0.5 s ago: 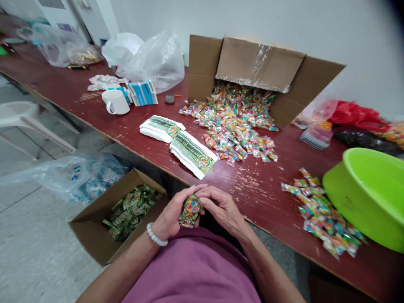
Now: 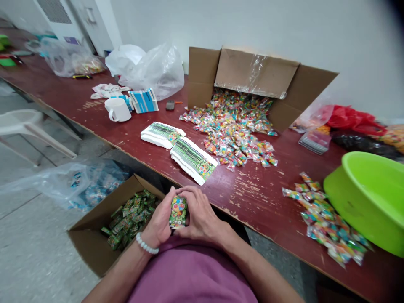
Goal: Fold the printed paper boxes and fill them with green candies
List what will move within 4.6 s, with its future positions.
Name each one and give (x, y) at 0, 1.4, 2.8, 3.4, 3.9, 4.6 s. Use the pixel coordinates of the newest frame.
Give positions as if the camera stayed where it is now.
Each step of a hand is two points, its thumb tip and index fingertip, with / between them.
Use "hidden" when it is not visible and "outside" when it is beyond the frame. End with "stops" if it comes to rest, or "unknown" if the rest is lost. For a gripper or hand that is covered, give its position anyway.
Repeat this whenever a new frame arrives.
green printed paper box: (206, 170) (207, 169) (204, 201) (207, 206) (201, 208) (199, 209)
left hand: (179, 188)/(189, 188) (204, 173)/(205, 160) (219, 202)/(216, 207) (209, 199)/(207, 189) (204, 194)/(202, 188) (199, 188)/(207, 211)
right hand: (177, 229)/(177, 196) (204, 178)/(212, 157) (212, 194)/(207, 192) (216, 189)/(213, 191) (212, 193)/(208, 195) (205, 191)/(204, 194)

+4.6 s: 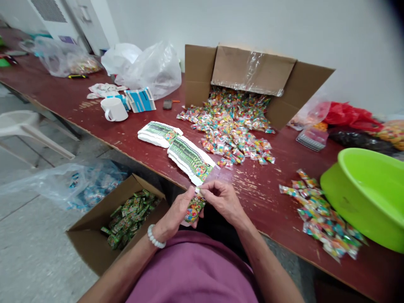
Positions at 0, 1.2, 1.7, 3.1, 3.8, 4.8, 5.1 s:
green printed paper box: (194, 208) (166, 235) (189, 208) (188, 217) (184, 209) hidden hidden
green printed paper box: hidden hidden hidden (203, 171) (203, 171) (205, 166) (197, 196)
wrapped candy: hidden (234, 160) (200, 189) hidden hidden hidden hidden
left hand: (195, 187)/(203, 210) (171, 240)/(177, 226) (197, 208)/(198, 198) (194, 192)/(203, 188) (188, 186)/(196, 182) (171, 185)/(168, 174) (193, 192)/(205, 194)
right hand: (201, 190)/(200, 193) (223, 170)/(223, 170) (208, 183)/(205, 184) (198, 202)/(196, 206) (179, 232)/(187, 190) (210, 170)/(218, 160) (210, 181)/(210, 171)

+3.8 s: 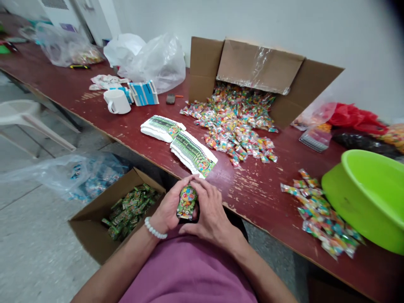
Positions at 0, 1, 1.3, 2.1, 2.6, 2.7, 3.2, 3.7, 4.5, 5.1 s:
green printed paper box: (206, 166) (208, 162) (202, 190) (197, 204) (193, 209) (191, 214) (191, 206) (196, 188) (189, 207) (190, 205)
left hand: (192, 181)/(199, 177) (174, 179)/(171, 168) (197, 186)/(208, 188) (198, 203)/(211, 212) (199, 206)/(207, 221) (200, 224)/(206, 224) (207, 205)/(207, 207) (199, 191)/(191, 172) (191, 184)/(202, 193) (192, 185)/(201, 206)
right hand: (182, 225)/(190, 184) (213, 166)/(221, 157) (214, 176)/(214, 166) (205, 189)/(207, 174) (200, 199)/(201, 197) (200, 204)/(203, 209) (203, 193)/(202, 196) (204, 184)/(204, 172) (201, 188)/(197, 188) (198, 188)/(199, 190)

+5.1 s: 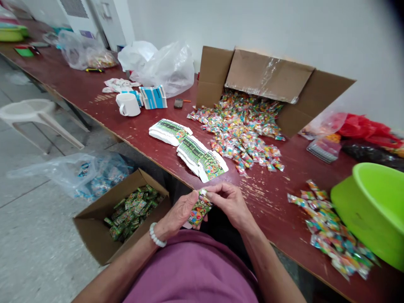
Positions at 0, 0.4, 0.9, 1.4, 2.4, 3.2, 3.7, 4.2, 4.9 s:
green printed paper box: (198, 210) (200, 214) (198, 216) (174, 217) (195, 214) (193, 216) (186, 209) hidden hidden
green printed paper box: (211, 165) (211, 165) (211, 165) (211, 165) (211, 165) (211, 165) (211, 165) (212, 166) (212, 207)
left hand: (199, 190)/(208, 212) (202, 190)/(214, 199) (204, 210)/(203, 206) (180, 221)/(182, 217) (201, 196)/(207, 187) (199, 192)/(208, 192) (187, 187)/(194, 189) unknown
right hand: (206, 194)/(207, 195) (209, 199)/(206, 201) (229, 175)/(228, 172) (242, 177)/(241, 178) (204, 201)/(202, 198) (197, 214)/(197, 206) (186, 221)/(190, 186) (212, 173)/(225, 163) (218, 189)/(217, 186)

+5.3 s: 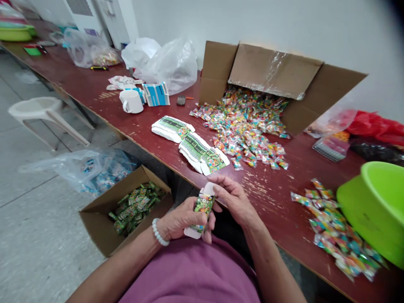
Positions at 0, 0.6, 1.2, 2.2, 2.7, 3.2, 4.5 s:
green printed paper box: (201, 211) (206, 196) (201, 209) (198, 206) (199, 212) (170, 220) (196, 208)
left hand: (208, 218)/(219, 212) (211, 201)/(209, 191) (205, 194)/(207, 193) (199, 184)/(211, 189) (202, 197)/(205, 200) (173, 225)/(177, 219) (203, 190)/(207, 195)
right hand: (214, 186)/(208, 181) (211, 189)/(210, 186) (209, 191)/(211, 188) (207, 192)/(205, 195) (232, 168)/(232, 167) (243, 167)/(245, 169) (205, 197)/(203, 192)

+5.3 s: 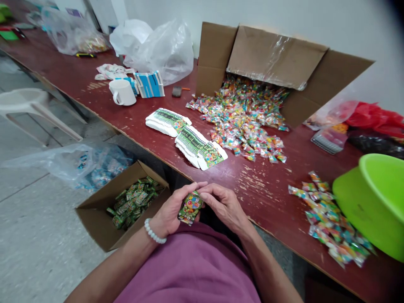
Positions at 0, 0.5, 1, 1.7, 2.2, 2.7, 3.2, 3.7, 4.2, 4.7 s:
green printed paper box: (190, 208) (151, 188) hidden hidden hidden hidden hidden hidden hidden hidden
green printed paper box: (211, 154) (211, 154) (212, 157) (201, 202) (202, 202) (200, 206) (205, 196) (201, 203) (197, 208) (198, 204)
left hand: (196, 184)/(205, 184) (148, 173)/(152, 171) (157, 175)/(151, 166) (206, 214)/(218, 210) (205, 214)/(217, 217) (215, 217)/(211, 219) (209, 197)/(200, 179) (205, 193)/(202, 188) (198, 182)/(209, 188) (199, 182)/(212, 197)
right hand: (199, 197)/(197, 197) (195, 184)/(206, 160) (221, 156)/(229, 156) (208, 194)/(205, 179) (203, 200)/(205, 191) (207, 200)/(213, 191) (211, 185)/(215, 175) (211, 186)/(212, 188) (209, 189)/(205, 191) (204, 187)/(204, 189)

